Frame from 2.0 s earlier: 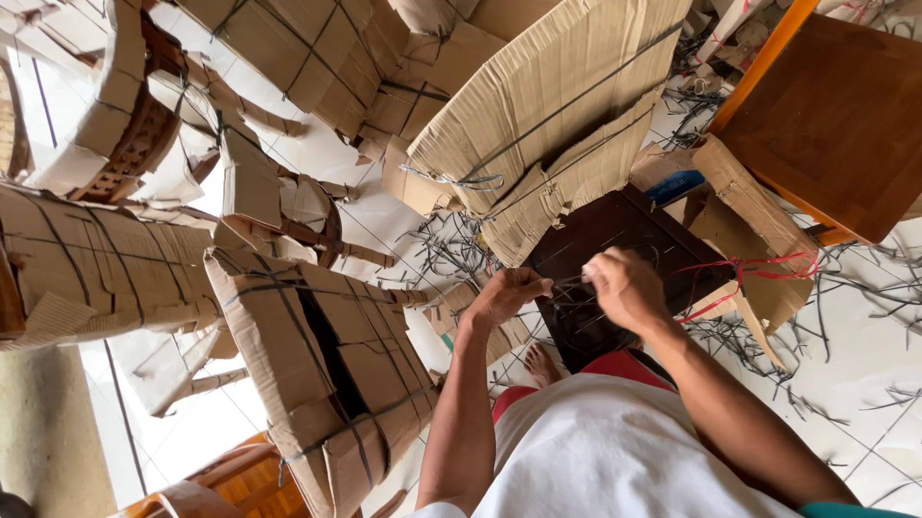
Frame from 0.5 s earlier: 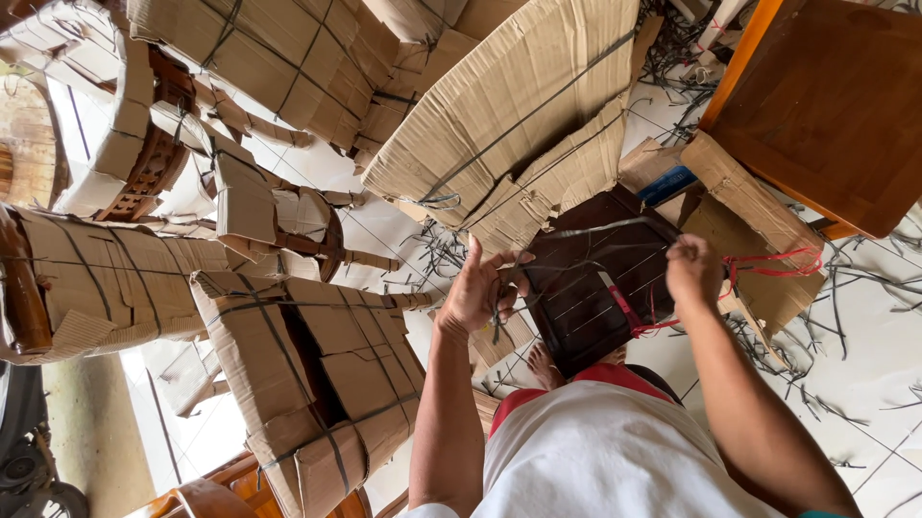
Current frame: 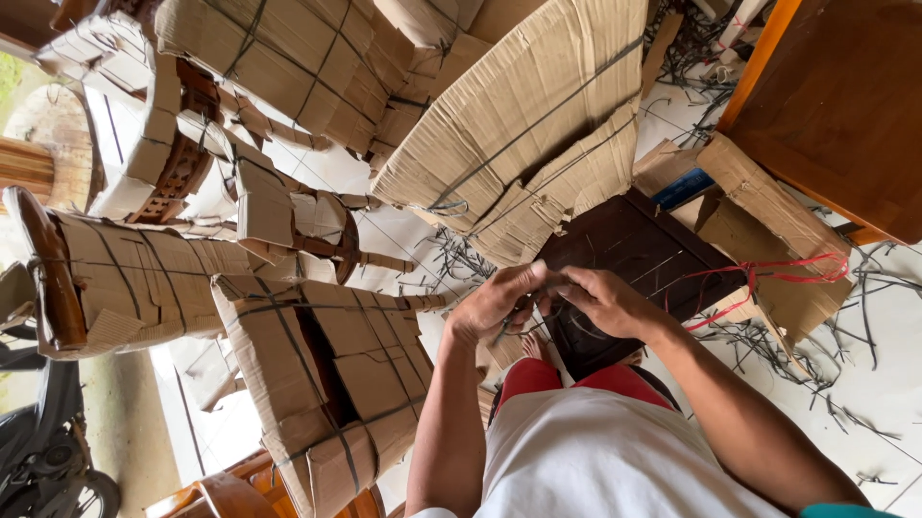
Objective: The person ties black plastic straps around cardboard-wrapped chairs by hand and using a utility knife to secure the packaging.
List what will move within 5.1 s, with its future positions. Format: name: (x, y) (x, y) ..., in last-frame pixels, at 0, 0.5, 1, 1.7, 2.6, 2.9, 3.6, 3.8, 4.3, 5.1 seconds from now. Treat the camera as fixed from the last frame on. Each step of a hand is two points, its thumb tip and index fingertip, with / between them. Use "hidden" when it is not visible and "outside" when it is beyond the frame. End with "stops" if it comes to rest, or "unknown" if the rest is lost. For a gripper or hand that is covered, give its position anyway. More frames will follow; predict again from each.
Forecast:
black plastic strap: (565, 305) (506, 203) (478, 89) outside outside (671, 11) (600, 191) (567, 218) (543, 244) (538, 250)
left hand: (542, 258)/(554, 291) (397, 217)/(398, 230) (347, 49)/(362, 55) outside (512, 58)/(519, 71) (507, 94)/(517, 100) (475, 239)/(466, 247) (471, 280)/(462, 289) (484, 264)/(491, 275) (499, 276)/(508, 288)
right hand: (557, 289)/(538, 289) (632, 194)/(616, 202) (639, 131)/(618, 144) outside outside (683, 27)/(666, 30) (574, 218)/(561, 226) (532, 234)/(524, 239) (506, 299)/(508, 299) (531, 281)/(547, 261)

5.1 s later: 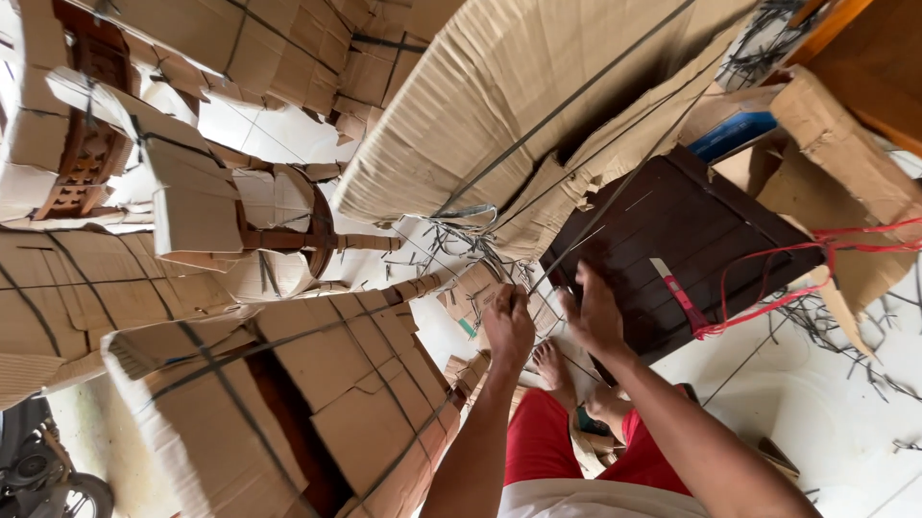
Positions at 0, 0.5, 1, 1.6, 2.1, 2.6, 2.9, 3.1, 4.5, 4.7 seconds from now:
black plastic strap: (569, 252) (574, 253) (562, 278) (556, 285) (531, 284) (518, 275) (520, 270) stops
left hand: (519, 288)/(531, 303) (528, 295)/(531, 311) (531, 305)/(534, 316) (524, 304)/(533, 310) (507, 321)/(519, 326) (493, 283)/(487, 279) (499, 252)/(492, 257) (492, 249)/(492, 257) (517, 270)/(522, 270) (516, 273)/(520, 276)
right hand: (561, 292)/(578, 262) (491, 242)/(542, 200) (560, 235)/(553, 221) (615, 221)/(605, 203) (512, 289)/(527, 295) (504, 287)/(503, 301) (505, 283)/(499, 292) (507, 286)/(504, 301) (536, 284)/(548, 294) (538, 285)/(543, 293)

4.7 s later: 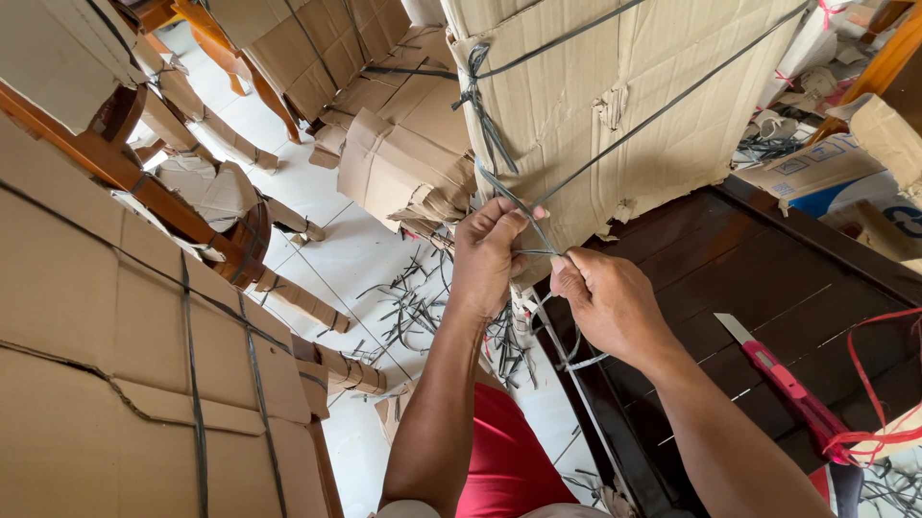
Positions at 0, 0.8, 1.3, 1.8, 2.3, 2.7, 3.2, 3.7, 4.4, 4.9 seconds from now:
black plastic strap: (539, 206) (530, 216) (533, 206) (532, 208) (526, 211) (523, 209) (526, 163) (519, 164) (513, 166) (522, 157)
left hand: (527, 208)/(535, 215) (518, 200)/(518, 239) (531, 205)/(539, 219) (533, 211)/(535, 201) (517, 217)/(522, 201) (522, 211)/(529, 203) (468, 163)/(479, 171) (481, 165)/(492, 173) (434, 129)/(442, 156) (455, 146)/(471, 169)
right hand: (558, 265)/(564, 290) (547, 224)/(539, 253) (539, 218)/(537, 231) (551, 205)/(544, 200) (590, 339)/(583, 303) (536, 218)/(525, 228) (582, 193)/(565, 198) (450, 226)/(441, 246) (582, 137)/(570, 150) (590, 163)/(572, 185)

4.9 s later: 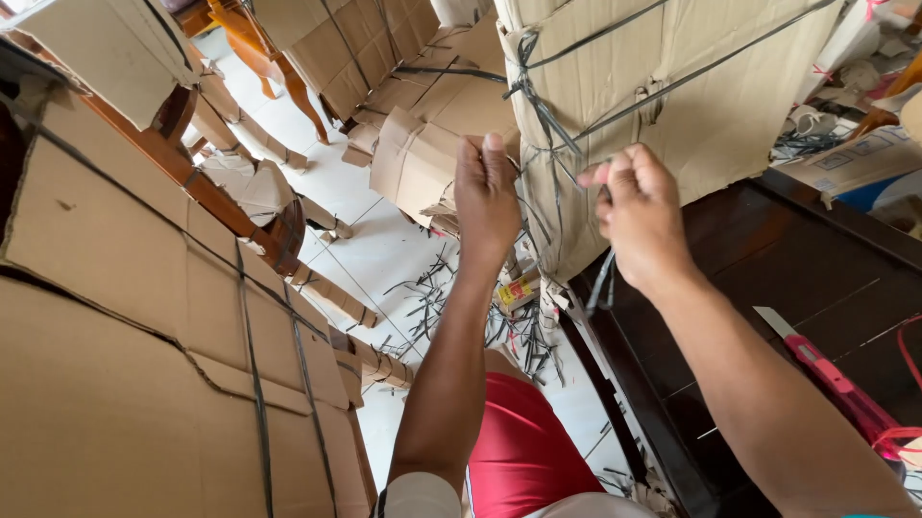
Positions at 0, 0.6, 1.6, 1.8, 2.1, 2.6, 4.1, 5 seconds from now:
black plastic strap: (556, 148) (552, 153) (546, 157) stops
left hand: (490, 139)/(504, 161) (511, 176)/(512, 183) (536, 198)/(542, 196) (539, 200)/(543, 195) (501, 198)/(507, 166) (526, 214)/(528, 191) (498, 193)/(515, 200) (496, 200)/(504, 195)
right hand: (625, 153)/(606, 175) (570, 189)/(561, 173) (544, 251)/(546, 182) (542, 248)/(548, 189) (556, 257)/(546, 212) (539, 241)/(523, 186) (528, 314)/(509, 274) (542, 202)/(520, 177)

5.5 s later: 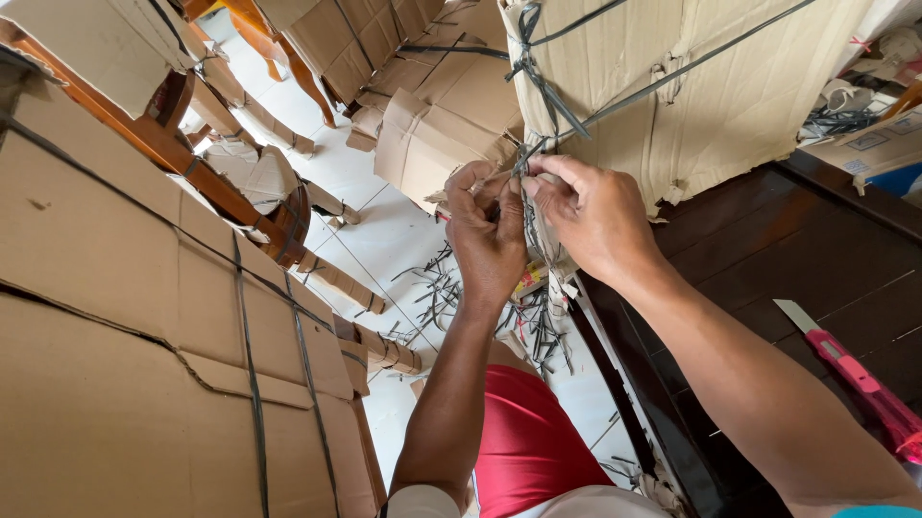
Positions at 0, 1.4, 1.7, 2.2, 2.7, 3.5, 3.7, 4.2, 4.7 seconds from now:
black plastic strap: (547, 142) (553, 138) (550, 144) (550, 140) (517, 67) stops
left hand: (515, 184)/(493, 171) (479, 149)/(477, 194) (452, 94)/(466, 129) (470, 158)/(483, 172) (627, 294)/(568, 279) (562, 234)/(547, 227) (577, 234)/(551, 228) (599, 237)/(560, 230) (591, 237)/(568, 238)
right hand: (534, 189)/(528, 172) (637, 99)/(630, 121) (635, 108)/(629, 137) (647, 156)/(635, 142) (834, 467)/(829, 430) (767, 457)/(742, 437) (905, 486)/(873, 473) (843, 490)/(841, 496) outside

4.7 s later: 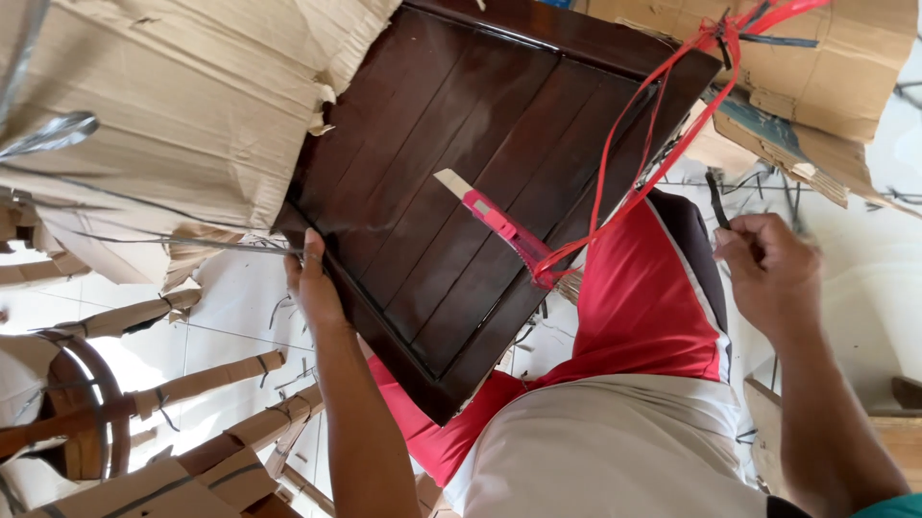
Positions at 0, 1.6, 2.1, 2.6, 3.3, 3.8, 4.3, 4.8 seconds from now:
black plastic strap: (717, 204) (431, 171) (478, 148) (491, 166) (385, 273) (423, 286) (413, 280) (439, 239)
left hand: (311, 236)/(307, 240) (138, 306)/(168, 312) (83, 345)/(111, 347) (145, 374)/(169, 347) (222, 365)/(230, 373) (215, 378)/(192, 387) (366, 318)/(386, 321) (367, 300)/(368, 288)

